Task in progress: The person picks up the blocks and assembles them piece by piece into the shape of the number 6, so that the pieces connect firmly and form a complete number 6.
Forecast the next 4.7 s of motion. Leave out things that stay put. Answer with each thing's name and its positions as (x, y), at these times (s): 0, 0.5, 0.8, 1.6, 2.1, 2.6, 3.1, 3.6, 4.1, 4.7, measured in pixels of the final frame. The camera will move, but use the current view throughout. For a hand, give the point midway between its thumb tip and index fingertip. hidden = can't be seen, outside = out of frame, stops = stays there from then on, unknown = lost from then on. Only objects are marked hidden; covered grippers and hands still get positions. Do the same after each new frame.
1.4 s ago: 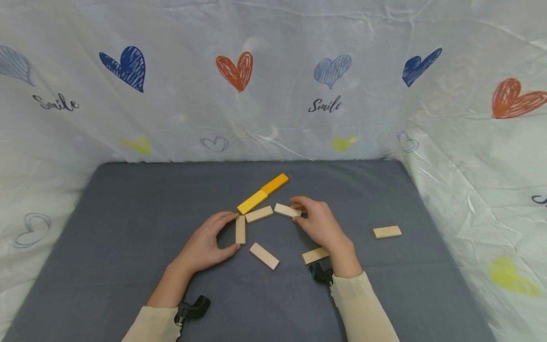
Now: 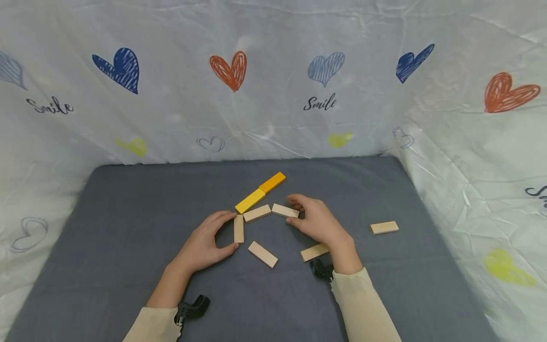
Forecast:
right hand: (285, 209) (289, 204) (301, 203) (335, 207) (356, 211) (372, 217) (381, 222) stops

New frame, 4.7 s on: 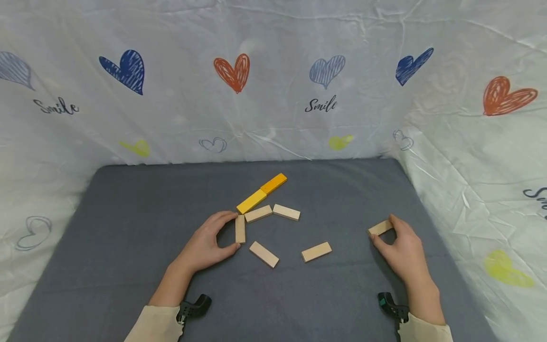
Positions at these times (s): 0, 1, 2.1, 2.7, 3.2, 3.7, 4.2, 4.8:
plain wooden block: (381, 228) (359, 223) (329, 222) (314, 226) (307, 228) (304, 229) stops
right hand: (380, 226) (359, 221) (327, 221) (311, 225) (304, 228) stops

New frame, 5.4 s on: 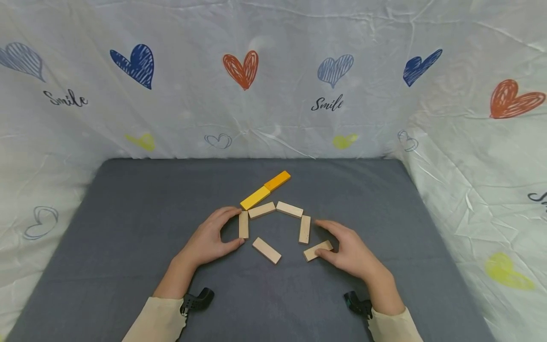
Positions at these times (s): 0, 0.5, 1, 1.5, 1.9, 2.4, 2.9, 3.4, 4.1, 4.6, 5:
plain wooden block: (318, 251) (318, 251) (319, 251) (318, 252) (312, 250) (300, 250) (293, 254) (292, 254) (294, 254) (291, 253) (289, 253)
right hand: (313, 237) (314, 246) (315, 251) (316, 252) (310, 250) (298, 250) (292, 254) (290, 256) (293, 255) (289, 254) (288, 252)

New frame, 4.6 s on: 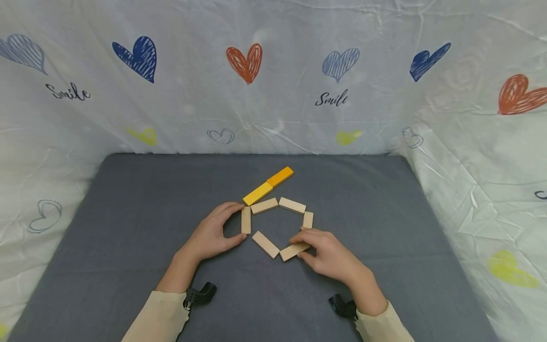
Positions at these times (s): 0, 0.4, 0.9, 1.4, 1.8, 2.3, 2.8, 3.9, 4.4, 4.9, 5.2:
right hand: (292, 250) (291, 249) (291, 249) (287, 248) (277, 244) (265, 246) (261, 245) stops

